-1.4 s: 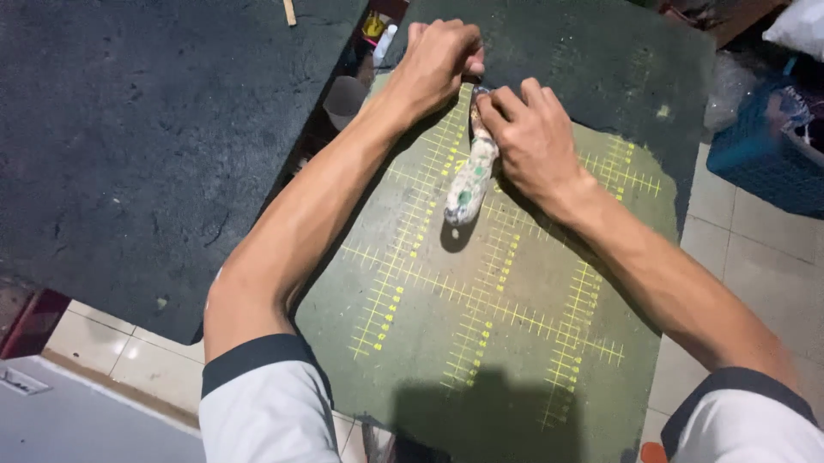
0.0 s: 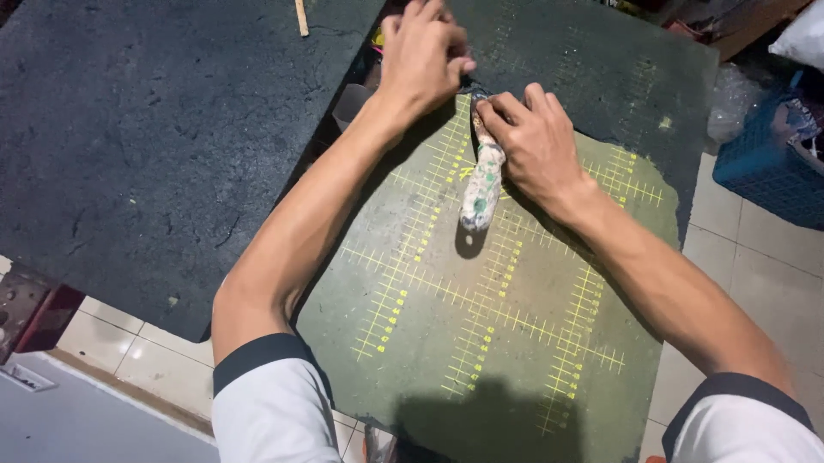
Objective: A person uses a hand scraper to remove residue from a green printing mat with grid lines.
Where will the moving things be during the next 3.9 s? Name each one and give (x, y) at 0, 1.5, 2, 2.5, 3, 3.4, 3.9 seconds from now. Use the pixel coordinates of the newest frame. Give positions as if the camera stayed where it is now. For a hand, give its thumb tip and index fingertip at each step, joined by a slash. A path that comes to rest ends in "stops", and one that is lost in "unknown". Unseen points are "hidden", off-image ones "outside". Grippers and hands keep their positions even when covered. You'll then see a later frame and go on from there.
left hand: (478, 67)/(461, 62) (440, 60)/(459, 61) (453, 69)/(455, 78) (461, 88)/(459, 75) (450, 73)/(458, 76) (453, 73)/(458, 74) (457, 70)/(457, 71)

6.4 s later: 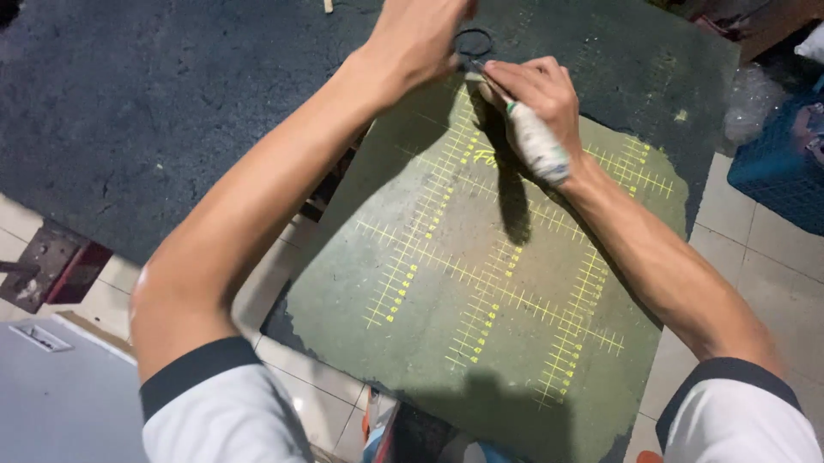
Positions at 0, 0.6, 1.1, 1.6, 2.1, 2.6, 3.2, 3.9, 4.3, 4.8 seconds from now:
paint-stained hand scraper: (523, 121) (644, 69) (610, 75) (767, 133) (649, 215) (627, 204) (627, 204) (618, 200) (611, 208) (616, 201)
right hand: (480, 91)/(487, 69) (545, 63)/(558, 76) (623, 92)/(620, 65) (676, 112)/(674, 108) (641, 179)/(646, 156) (631, 169)/(637, 151) (642, 170)/(633, 148) (625, 162)/(625, 146) (620, 166)/(622, 147) (631, 168)/(624, 147)

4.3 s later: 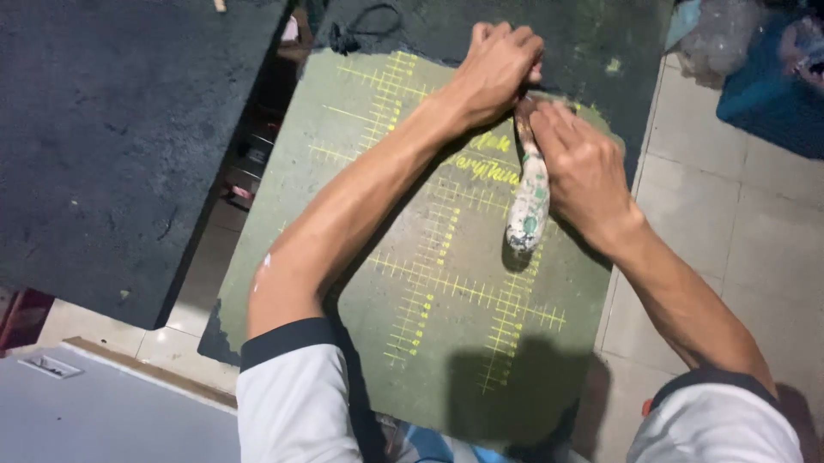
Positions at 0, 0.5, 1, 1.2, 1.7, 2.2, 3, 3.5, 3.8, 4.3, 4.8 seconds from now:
paint-stained hand scraper: (533, 176) (537, 169) (536, 164) (536, 166) (533, 164) (534, 164) (557, 200) (540, 176) (542, 173) (542, 166) (549, 173)
left hand: (533, 63)/(531, 69) (538, 63)/(532, 71) (529, 63)/(533, 68) (527, 63)/(532, 67) (533, 62)/(533, 68) (526, 58)/(528, 69) (548, 88)/(541, 77) (550, 70)/(543, 63) (550, 69)/(544, 63) (541, 63)/(535, 72) (522, 93)/(522, 69)
right hand: (537, 130)/(534, 110) (548, 131)/(535, 111) (561, 129)/(537, 111) (537, 131)/(535, 105) (550, 128)/(535, 110) (550, 127)/(539, 121) (560, 164)/(556, 135) (560, 142)/(548, 122) (548, 136)/(541, 116) stops

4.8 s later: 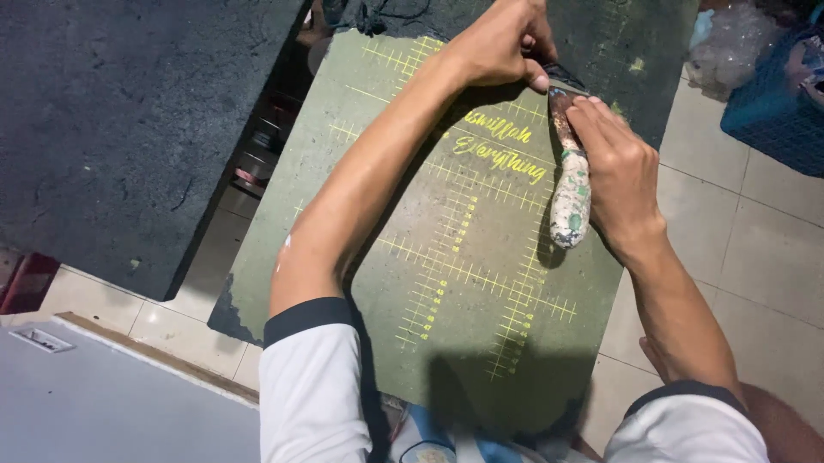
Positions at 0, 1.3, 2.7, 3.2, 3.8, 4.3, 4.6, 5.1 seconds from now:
paint-stained hand scraper: (572, 167) (522, 155) (520, 128) (519, 147) (502, 136) (454, 114) (471, 139) (464, 143)
left hand: (546, 87)/(548, 63) (516, 60)/(523, 57) (523, 30)/(500, 35) (516, 50)/(506, 39) (502, 51)/(496, 46) (487, 38)/(503, 34) (445, 70)/(449, 54) (458, 43)/(463, 34)
right hand: (571, 135)/(568, 109) (515, 124)/(522, 104) (531, 105)/(532, 94) (537, 118)/(523, 85) (506, 112)/(498, 84) (474, 111)/(482, 84) (465, 116)/(448, 82) (473, 110)/(459, 76)

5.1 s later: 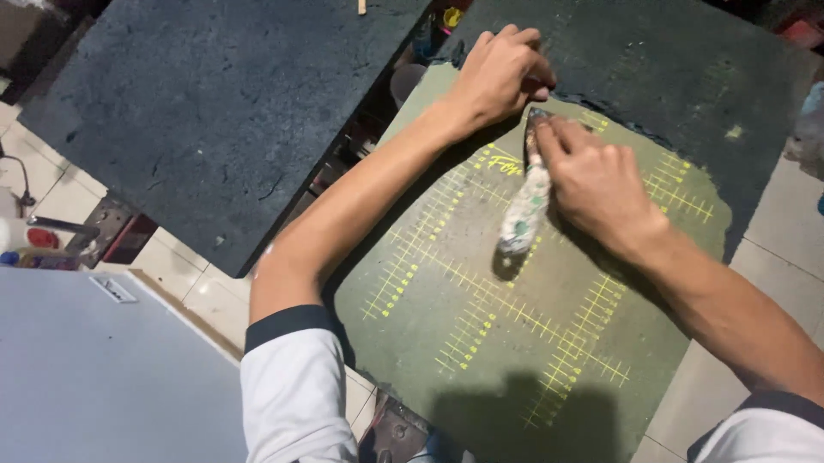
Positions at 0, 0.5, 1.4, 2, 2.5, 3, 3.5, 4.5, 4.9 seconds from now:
paint-stained hand scraper: (533, 184) (551, 176) (524, 179) (474, 152) (486, 140) (487, 147) (462, 143) (453, 128) (457, 129)
right hand: (549, 154)/(540, 121) (539, 148)/(536, 116) (538, 142)/(518, 115) (488, 113)/(467, 84) (490, 110)/(469, 78) (476, 122)/(469, 86) (463, 110)/(450, 86) (489, 87)/(462, 77) (480, 92)/(458, 74)

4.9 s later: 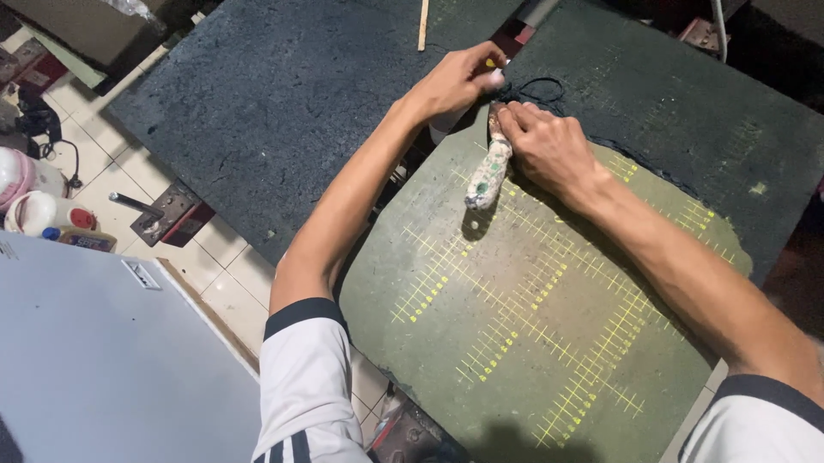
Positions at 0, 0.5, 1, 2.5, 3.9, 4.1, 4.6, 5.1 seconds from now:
paint-stained hand scraper: (496, 157) (505, 160) (508, 162) (650, 40) (657, 54) (665, 47) (661, 52) (653, 55)
clump of dark peeled residue: (507, 91) (510, 88) (501, 87) (557, 97) (579, 134) (574, 121) (564, 116) (550, 110)
left hand: (498, 77)/(500, 76) (500, 75)/(486, 82) (488, 60)/(502, 45) (571, 100)/(543, 107) (585, 127)/(588, 114) (588, 134)/(586, 103) (552, 121)/(577, 100) (553, 105)/(567, 97)
right hand: (521, 126)/(503, 108) (515, 129)/(501, 112) (501, 137)/(494, 114) (610, 67)/(613, 68) (645, 59)/(656, 85) (649, 60)/(664, 87) (652, 72)/(657, 96) (641, 73)/(650, 96)

